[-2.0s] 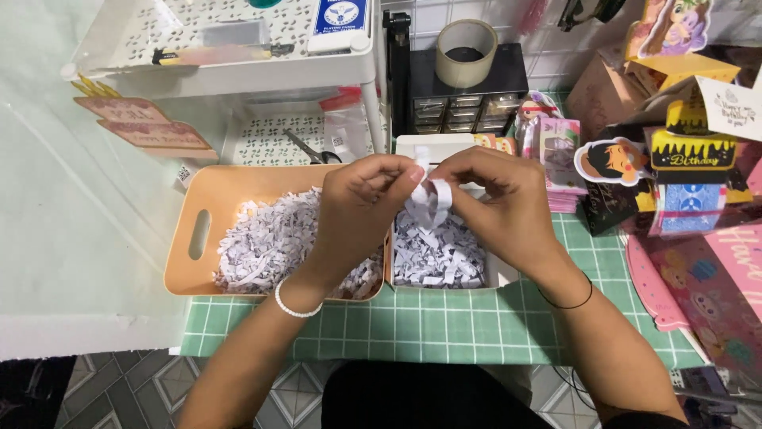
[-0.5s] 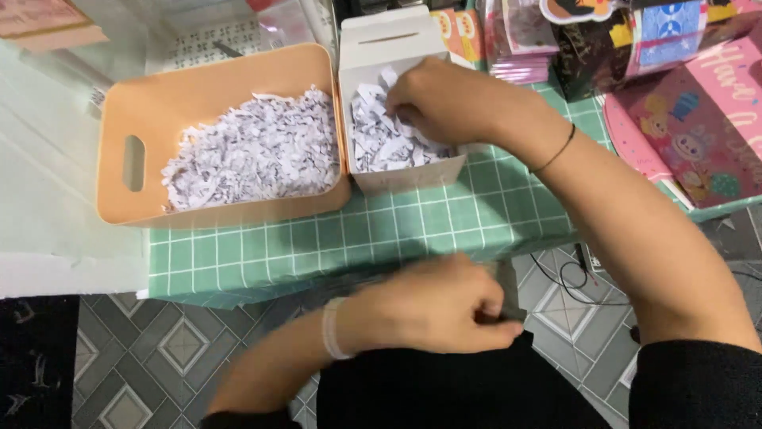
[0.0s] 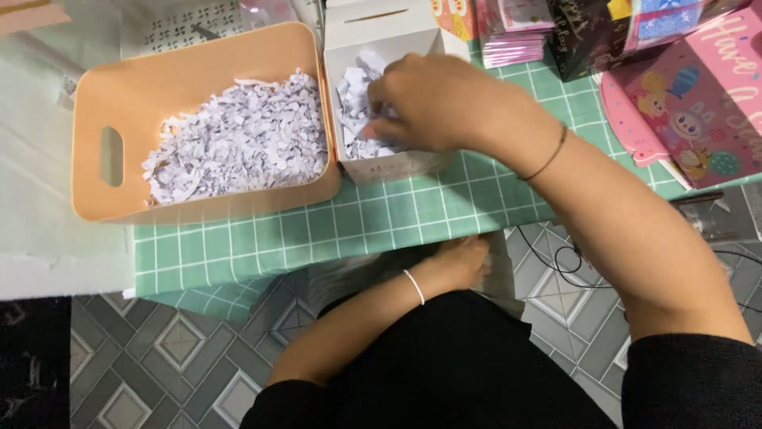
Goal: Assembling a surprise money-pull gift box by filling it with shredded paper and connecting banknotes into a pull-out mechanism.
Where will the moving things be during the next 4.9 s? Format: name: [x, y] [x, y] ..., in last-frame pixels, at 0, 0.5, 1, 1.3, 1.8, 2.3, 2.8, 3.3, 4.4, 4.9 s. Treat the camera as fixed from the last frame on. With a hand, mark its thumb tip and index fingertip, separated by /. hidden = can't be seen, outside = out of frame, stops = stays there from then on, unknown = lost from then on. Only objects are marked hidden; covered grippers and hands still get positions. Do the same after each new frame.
pink banknotes in linked plastic sleeves: [514, 26] [514, 26] [514, 26] [514, 26] [508, 28] [502, 29] [508, 11] [514, 16] [506, 6] [506, 3]
left hand: [489, 270]/[479, 262] [480, 290]/[469, 284] [379, 125]/[372, 151] [375, 132]/[365, 135] [374, 126]/[350, 134] [354, 115]/[349, 94] [430, 164]/[412, 133] [420, 160]/[418, 129] [424, 165]/[423, 129] [423, 165]/[425, 129]
right hand: [363, 135]/[387, 128] [388, 138]/[386, 116] [388, 142]/[367, 109] [400, 149]/[361, 100] outside outside [473, 23]/outside [473, 29]/outside [479, 24]/[490, 16] [477, 21]/outside

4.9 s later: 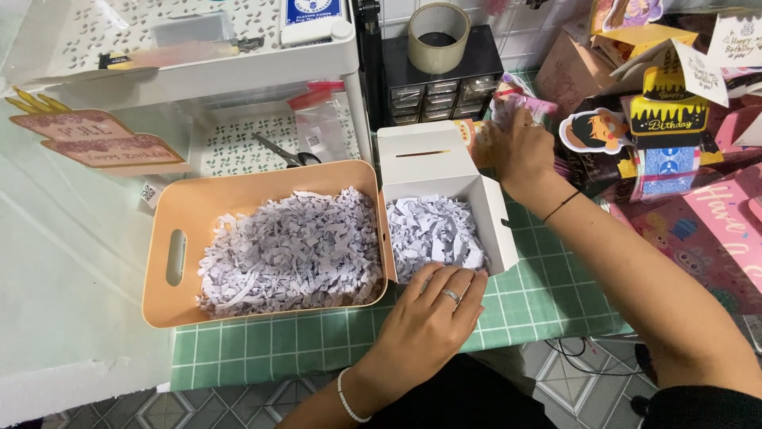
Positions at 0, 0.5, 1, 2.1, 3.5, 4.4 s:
pink banknotes in linked plastic sleeves: [524, 129] [524, 125] [525, 123] [553, 109] [510, 195] [509, 168]
left hand: [479, 300]/[485, 274] [480, 299]/[484, 276] [479, 300]/[482, 277] [468, 291]/[465, 259] [568, 247]/[566, 223] [543, 139]/[537, 134]
right hand: [504, 148]/[488, 122] [501, 139]/[510, 140] [502, 142]/[510, 127] [566, 134]/[559, 133] [503, 255]/[519, 213] [528, 221]/[525, 189]

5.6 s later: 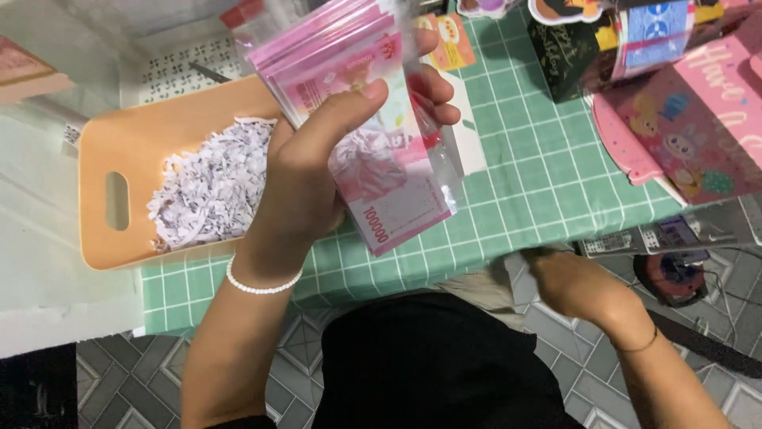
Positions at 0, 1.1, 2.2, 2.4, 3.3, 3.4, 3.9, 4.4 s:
pink gift box with slotted lid: [435, 137] [435, 137] [435, 137] [435, 137] [435, 137] [435, 137] [435, 137] [416, 38]
pink banknotes in linked plastic sleeves: [363, 125] [391, 78] [383, 123] [387, 136] [398, 176] [395, 179] [399, 156] [446, 123]
left hand: [380, 88]/[433, 42] [400, 40]/[411, 36] [356, 91]/[347, 108] [355, 107]/[353, 110] [380, 145]/[385, 157] [378, 145]/[384, 155] [357, 105]/[369, 117] [412, 97]/[404, 108]
right hand: [557, 274]/[529, 269] [421, 126]/[413, 119] [399, 147]/[406, 130] [396, 157]/[412, 140] [426, 152]/[420, 158] [423, 147]/[416, 156] [438, 125]/[463, 103] [494, 92]/[503, 89]

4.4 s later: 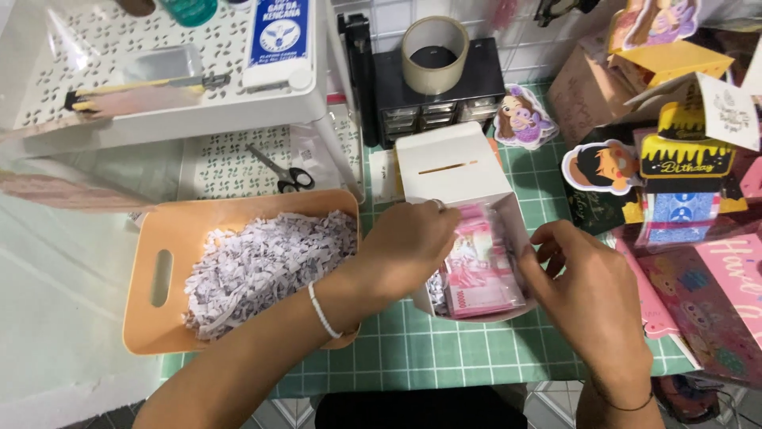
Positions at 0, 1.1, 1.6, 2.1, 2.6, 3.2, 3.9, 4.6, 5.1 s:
pink banknotes in linked plastic sleeves: [479, 265] [474, 267] [472, 265] [472, 265] [475, 263] [476, 261] [482, 260] [478, 256] [477, 248]
left hand: [450, 235]/[441, 241] [449, 251]/[451, 255] [400, 248]/[415, 203] [402, 229]/[410, 192] [433, 263]/[441, 233] [452, 275]/[451, 237] [439, 211]/[378, 132] [442, 199]/[441, 188] [437, 196]/[439, 170]
right hand: [528, 253]/[536, 251] [526, 260]/[502, 223] [507, 253]/[494, 234] [509, 252]/[492, 242] [508, 252]/[498, 251] [497, 252]/[491, 242] [505, 241]/[498, 245] [514, 225]/[501, 244] [502, 203]/[495, 234]

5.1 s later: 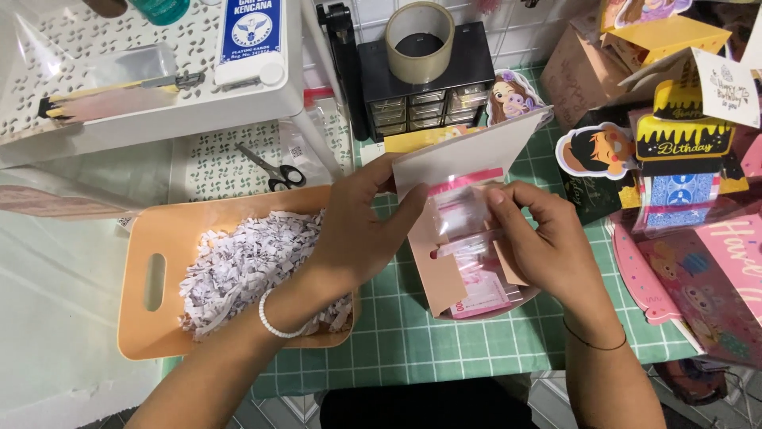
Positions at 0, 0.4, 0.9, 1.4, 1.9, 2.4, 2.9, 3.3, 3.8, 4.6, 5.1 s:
pink gift box with slotted lid: [468, 241] [473, 248] [478, 250] [478, 249] [494, 242] [489, 246] [486, 253] [481, 255] [476, 256] [474, 253] [470, 244]
pink banknotes in linked plastic sleeves: [468, 241] [470, 242] [475, 250] [476, 255] [480, 201] [472, 204] [465, 208] [463, 210] [466, 218] [471, 234] [471, 234]
left hand: [422, 189]/[424, 162] [421, 201]/[436, 180] [424, 217]/[447, 191] [437, 200]/[447, 196] [453, 224]/[455, 211] [447, 210]/[444, 181] [437, 211]/[442, 175] [440, 219]/[446, 178] [447, 233]/[448, 188] [447, 307]/[420, 251] [445, 306]/[439, 297]
right hand: [492, 193]/[486, 225] [500, 190]/[489, 226] [495, 193]/[484, 218] [485, 202]/[490, 203] [485, 289]/[510, 247] [439, 313]/[464, 293] [511, 290]/[601, 304] [498, 317]/[489, 274] [502, 310]/[486, 296] [517, 301]/[501, 280] [527, 295]/[508, 271]

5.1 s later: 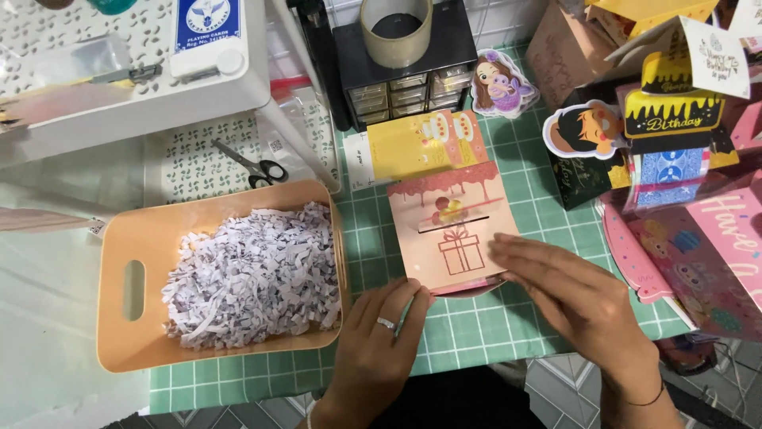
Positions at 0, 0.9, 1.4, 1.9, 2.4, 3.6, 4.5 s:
pink gift box with slotted lid: [456, 236] [453, 240] [455, 245] [455, 247] [464, 269] [457, 283] [453, 276]
pink banknotes in linked plastic sleeves: [455, 216] [455, 216] [455, 216] [455, 216] [455, 216] [473, 214] [462, 237]
left hand: [434, 301]/[427, 292] [426, 301]/[424, 288] [420, 300]/[418, 289] [433, 309]/[435, 296] [446, 330]/[442, 335] [454, 328]/[453, 323] [467, 313]/[474, 303]
right hand: [517, 286]/[496, 262] [519, 289]/[501, 275] [515, 307]/[508, 292] [498, 309]/[493, 294] [520, 337]/[506, 320] [489, 192]/[498, 166] [483, 246]/[480, 214]

